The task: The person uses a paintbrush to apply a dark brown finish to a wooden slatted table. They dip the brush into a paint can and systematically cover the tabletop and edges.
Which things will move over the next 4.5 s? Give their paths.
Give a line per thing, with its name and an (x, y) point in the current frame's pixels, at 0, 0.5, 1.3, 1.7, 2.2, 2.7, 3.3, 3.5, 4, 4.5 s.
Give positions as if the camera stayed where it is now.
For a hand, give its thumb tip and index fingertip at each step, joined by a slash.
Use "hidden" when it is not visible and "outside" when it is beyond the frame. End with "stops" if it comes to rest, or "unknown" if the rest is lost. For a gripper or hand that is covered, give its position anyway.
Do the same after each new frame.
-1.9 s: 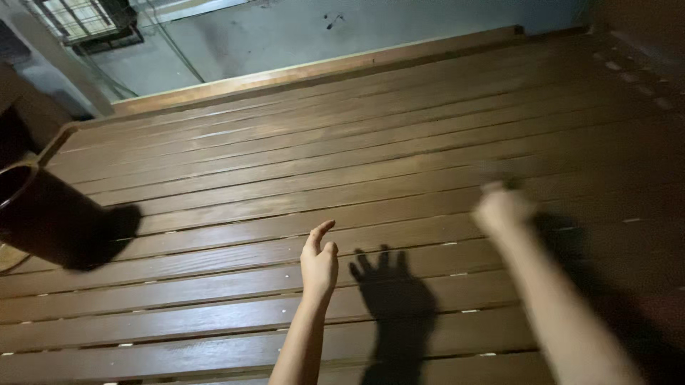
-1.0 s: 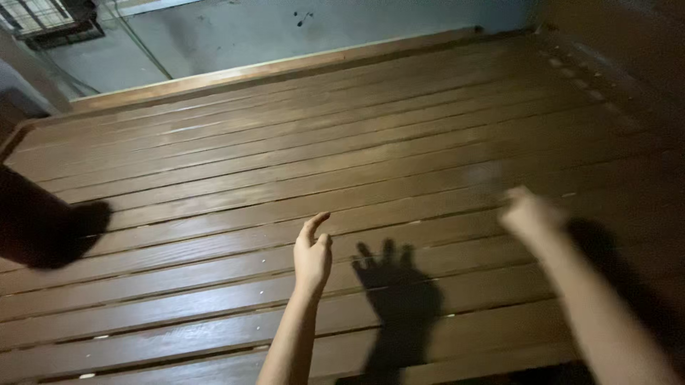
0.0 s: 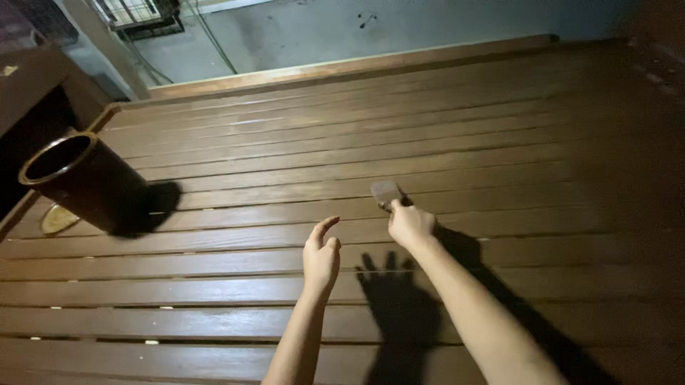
paintbrush with yellow and black handle: (391, 199) (409, 184) (338, 188) (510, 171) (442, 172) (532, 168) (441, 176) (466, 177) (428, 180) (399, 189)
left hand: (334, 244)/(337, 220) (299, 245)/(301, 220) (298, 229)/(301, 207) (296, 225)/(297, 201) (295, 224)/(299, 200) (302, 218)/(306, 194) (302, 221)/(305, 197) (312, 226)/(315, 204) (304, 226)/(308, 203) (309, 224)/(314, 200)
right hand: (407, 212)/(411, 208) (404, 200)/(404, 195) (343, 201)/(345, 192) (509, 185)/(528, 175) (435, 194)/(441, 179) (514, 190)/(522, 201) (447, 197)/(453, 188) (478, 190)/(485, 197) (441, 195)/(451, 193) (409, 197)/(422, 210)

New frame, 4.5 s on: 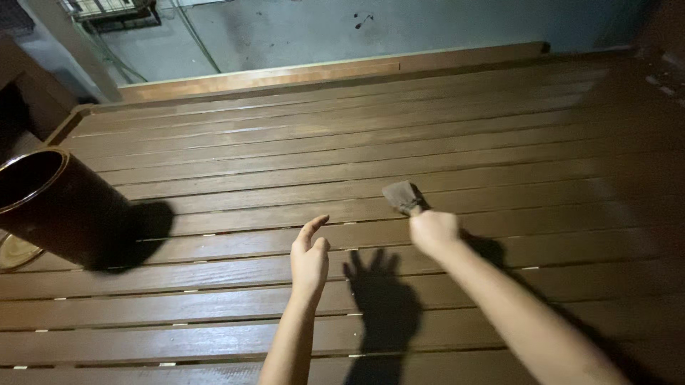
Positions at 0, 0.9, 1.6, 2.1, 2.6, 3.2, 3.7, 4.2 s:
paintbrush with yellow and black handle: (410, 202) (383, 189) (370, 212) (439, 234) outside outside (585, 299) (640, 316)
left hand: (323, 247)/(326, 220) (252, 261)/(252, 233) (264, 267)/(267, 238) (345, 257)/(349, 228) (476, 291)/(471, 258) (509, 291)/(504, 261) (501, 302)/(493, 271) (518, 302)/(511, 270)
right hand: (421, 211)/(434, 225) (396, 199)/(402, 206) (389, 234)/(391, 224) (450, 263)/(450, 244) outside outside (618, 339)/(599, 321) (682, 364)/outside

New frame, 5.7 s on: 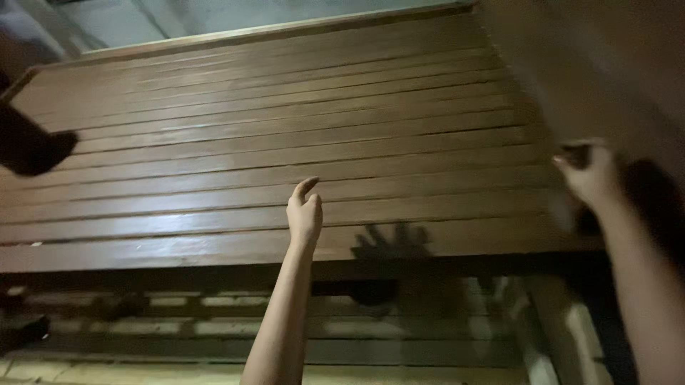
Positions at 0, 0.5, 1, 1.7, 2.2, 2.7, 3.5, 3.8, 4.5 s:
paintbrush with yellow and black handle: (570, 201) (323, 187) (560, 184) (439, 173) (466, 158) (492, 144) (414, 127) (517, 113) (431, 114)
left hand: (313, 198)/(313, 177) (268, 201)/(269, 184) (296, 196)/(297, 179) (297, 180)/(298, 164) (287, 181)/(286, 167) (300, 172)/(299, 157) (296, 165)/(295, 149) (295, 161)/(293, 143) (280, 166)/(280, 152)
right hand: (554, 159)/(563, 143) (315, 180)/(319, 183) (551, 122)/(555, 128) (469, 116)/(458, 134) (386, 133)/(396, 144) (511, 87)/(505, 95) (430, 77)/(417, 81) (503, 58)/(506, 64) (452, 67)/(448, 79)

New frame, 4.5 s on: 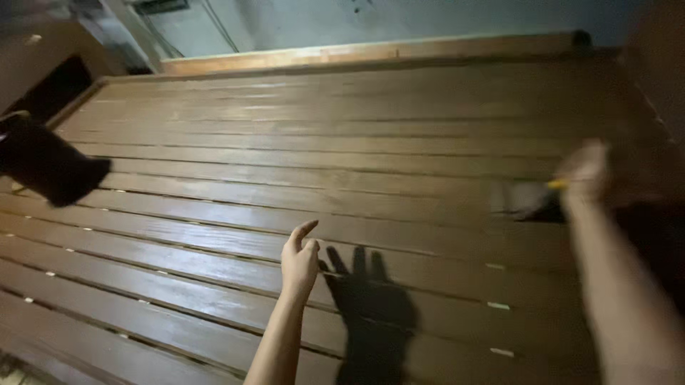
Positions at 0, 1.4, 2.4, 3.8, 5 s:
paintbrush with yellow and black handle: (534, 195) hidden hidden (414, 227) (365, 214)
left hand: (312, 246)/(316, 224) (296, 258)/(297, 234) (311, 251)/(313, 225) (294, 270)/(296, 243) (248, 289)/(253, 263)
right hand: (583, 136)/(572, 151) (514, 128)/(525, 136) (593, 157)/(614, 168) (445, 168)/(429, 166) (393, 152)/(383, 157)

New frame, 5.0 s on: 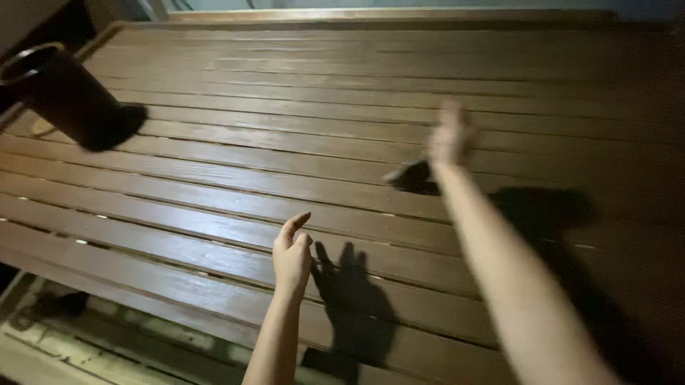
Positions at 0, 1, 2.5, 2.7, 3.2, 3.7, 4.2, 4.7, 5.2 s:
paintbrush with yellow and black handle: (417, 171) (467, 173) (552, 192) (543, 198) (522, 212) (409, 211) (549, 230) (295, 188) (488, 237)
left hand: (305, 238)/(308, 213) (330, 223)/(334, 199) (282, 235)/(286, 209) (282, 238)/(286, 212) (300, 249)/(303, 222) (316, 250)/(317, 223) (297, 245)/(300, 219) (227, 232)/(235, 208) (240, 228)/(247, 205)
right hand: (458, 108)/(440, 115) (518, 108)/(503, 127) (549, 121)/(555, 130) (411, 178)/(419, 180) (591, 145)/(612, 156) (402, 198)/(402, 201) (591, 158)/(607, 163) (285, 168)/(294, 193) (533, 168)/(544, 175)

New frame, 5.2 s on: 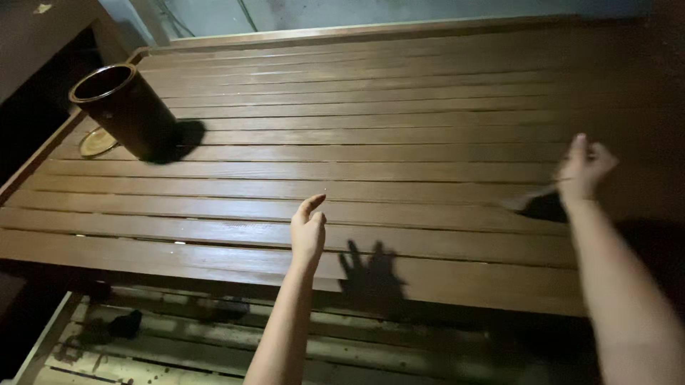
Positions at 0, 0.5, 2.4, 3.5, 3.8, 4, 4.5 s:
paintbrush with yellow and black handle: (542, 197) (366, 175) hidden (425, 211) (471, 211) (580, 209) hidden
left hand: (320, 216)/(321, 195) (317, 213)/(319, 191) (366, 221)/(369, 200) (367, 211)/(369, 190) (366, 209)/(367, 188) (378, 206)/(379, 185) (347, 214)/(347, 194)
right hand: (578, 131)/(584, 137) (356, 163)/(369, 182) (473, 199)/(469, 207) (422, 210)/(425, 205) (471, 186)/(497, 172) (592, 187)/(621, 170) (470, 188)/(468, 201)

